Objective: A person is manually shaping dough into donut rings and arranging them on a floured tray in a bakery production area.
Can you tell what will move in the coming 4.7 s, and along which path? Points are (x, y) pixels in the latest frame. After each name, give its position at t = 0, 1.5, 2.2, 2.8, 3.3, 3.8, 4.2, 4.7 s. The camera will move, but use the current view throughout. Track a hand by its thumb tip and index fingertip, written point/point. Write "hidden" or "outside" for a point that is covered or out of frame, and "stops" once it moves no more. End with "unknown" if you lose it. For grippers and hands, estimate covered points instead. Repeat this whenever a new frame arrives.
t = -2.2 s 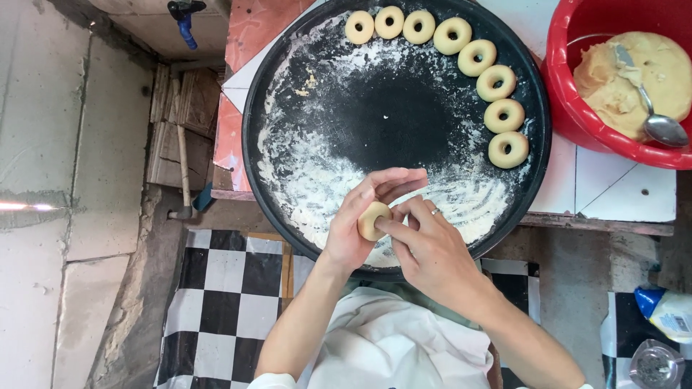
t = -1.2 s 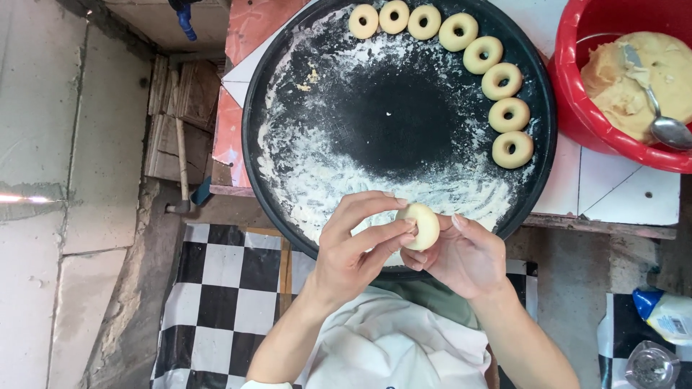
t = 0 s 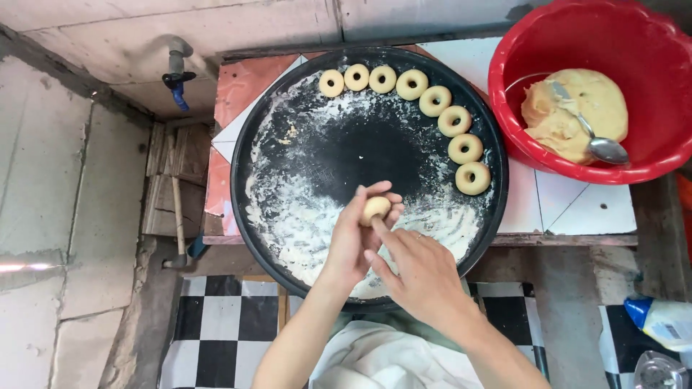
dough ring: (375, 210) (382, 241) (377, 234) (374, 235) (363, 238) (333, 260) (349, 266) (377, 246)
left hand: (362, 189)/(388, 186) (389, 259)/(384, 217) (375, 256)/(372, 210) (375, 257)/(372, 217) (343, 219)/(364, 205) (309, 220)/(325, 228) (338, 218)/(379, 214) (382, 267)/(377, 222)
right hand: (371, 254)/(375, 228) (405, 227)/(365, 236) (395, 230)/(365, 237) (393, 231)/(365, 237) (382, 246)/(363, 240) (370, 277)/(357, 250) (355, 286)/(349, 273) (392, 245)/(363, 251)

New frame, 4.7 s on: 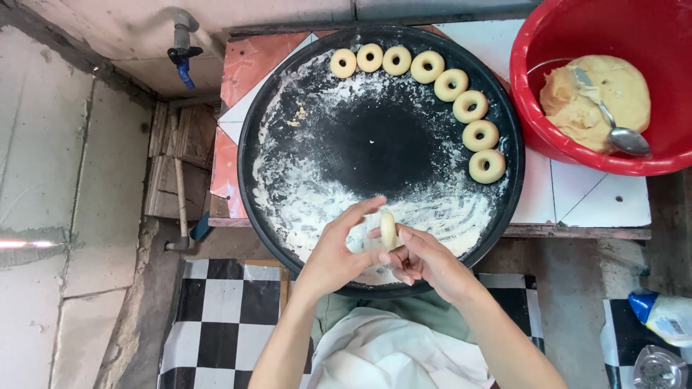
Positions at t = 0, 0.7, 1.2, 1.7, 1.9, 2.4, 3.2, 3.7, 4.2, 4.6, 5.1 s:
dough ring: (388, 230) (388, 227) (397, 219) (407, 129) (375, 154) (379, 152) (382, 185) (387, 124) (356, 161) (355, 182) (384, 184)
left hand: (394, 251)/(389, 206) (396, 248)/(393, 210) (376, 256)/(385, 214) (353, 220)/(353, 205) (352, 221)/(353, 207) (355, 221)/(358, 207) (354, 165)/(381, 145) (324, 191)/(338, 172) (321, 152)/(351, 148) (338, 159)/(363, 152) (381, 175)/(386, 162)
right hand: (404, 230)/(373, 235) (405, 226)/(373, 230) (411, 217)/(381, 220) (389, 151)/(400, 147) (371, 176)/(382, 158) (374, 165)/(383, 156) (400, 171)/(379, 193) (370, 148)/(386, 136) (371, 147)/(364, 160) (374, 190)/(364, 182) (408, 175)/(379, 184)

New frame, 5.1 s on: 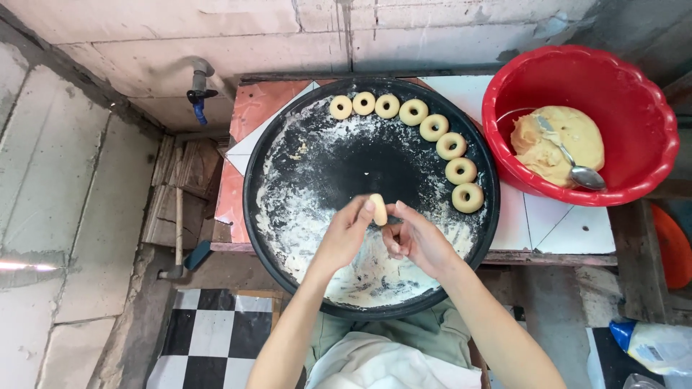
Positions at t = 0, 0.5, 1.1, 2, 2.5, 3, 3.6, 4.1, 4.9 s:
dough ring: (377, 210) (384, 209) (376, 179) (343, 211) (357, 215) (347, 224) (368, 238) (397, 167) (373, 174)
left hand: (375, 202)/(380, 191) (368, 217)/(367, 187) (349, 208)/(348, 195) (327, 189)/(348, 187) (351, 200)/(369, 186) (325, 199)/(347, 205) (373, 219)/(384, 200) (354, 226)/(355, 208) (347, 219)/(346, 207)
right hand: (398, 203)/(374, 211) (393, 200)/(375, 215) (373, 196)/(380, 182) (374, 225)/(366, 212) (364, 227)/(353, 220) (382, 230)/(369, 216) (385, 232)/(358, 239) (382, 177)/(386, 180) (367, 182)/(376, 182)

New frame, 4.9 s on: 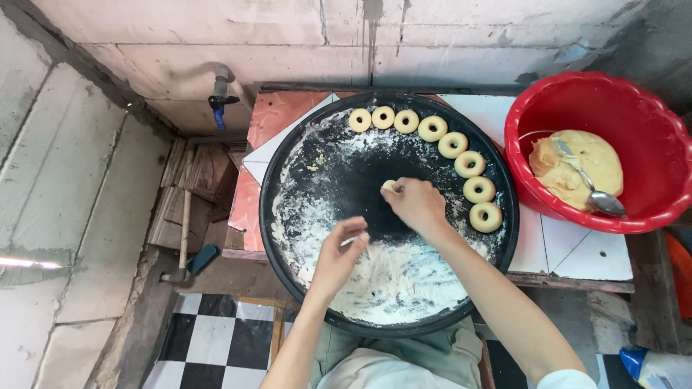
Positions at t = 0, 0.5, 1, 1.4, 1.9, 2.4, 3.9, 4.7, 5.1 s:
dough ring: (390, 188) (389, 217) (392, 234) (376, 221) (335, 120) stops
metal spoon: (586, 178) (586, 178) (586, 178) (586, 178) (586, 178) (586, 178) (586, 178) (579, 165) (584, 153)
left hand: (367, 233)/(365, 221) (375, 200)/(393, 194) (394, 228)/(410, 215) (349, 211)/(359, 196) (362, 242)/(366, 233) (358, 239)/(363, 233) (366, 256)/(373, 258) (558, 184)/(547, 176) (547, 186)/(545, 187)
right hand: (385, 196)/(393, 197) (419, 221)/(410, 214) (405, 236)/(378, 236) (376, 222)/(364, 226) (329, 134)/(338, 124) (346, 156)/(339, 151) (393, 278)/(371, 260) (588, 176)/(583, 175) (596, 163)/(589, 161)

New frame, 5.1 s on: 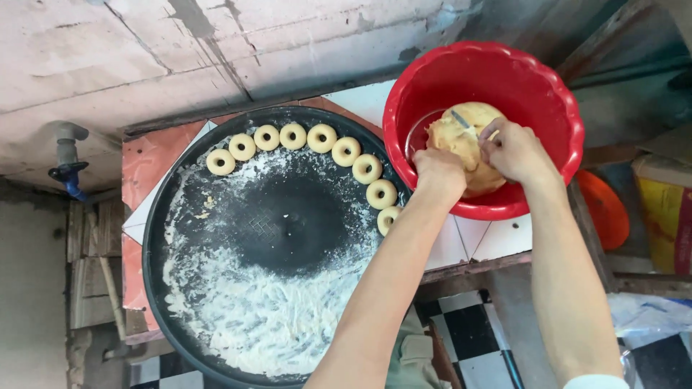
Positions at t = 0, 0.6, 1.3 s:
metal spoon: (475, 135) (493, 127) (478, 126)
left hand: (449, 178)/(450, 177) (461, 159)/(472, 147) (457, 169)/(453, 169)
right hand: (484, 147)/(480, 144) (502, 147)/(497, 128) (489, 153)/(483, 135)

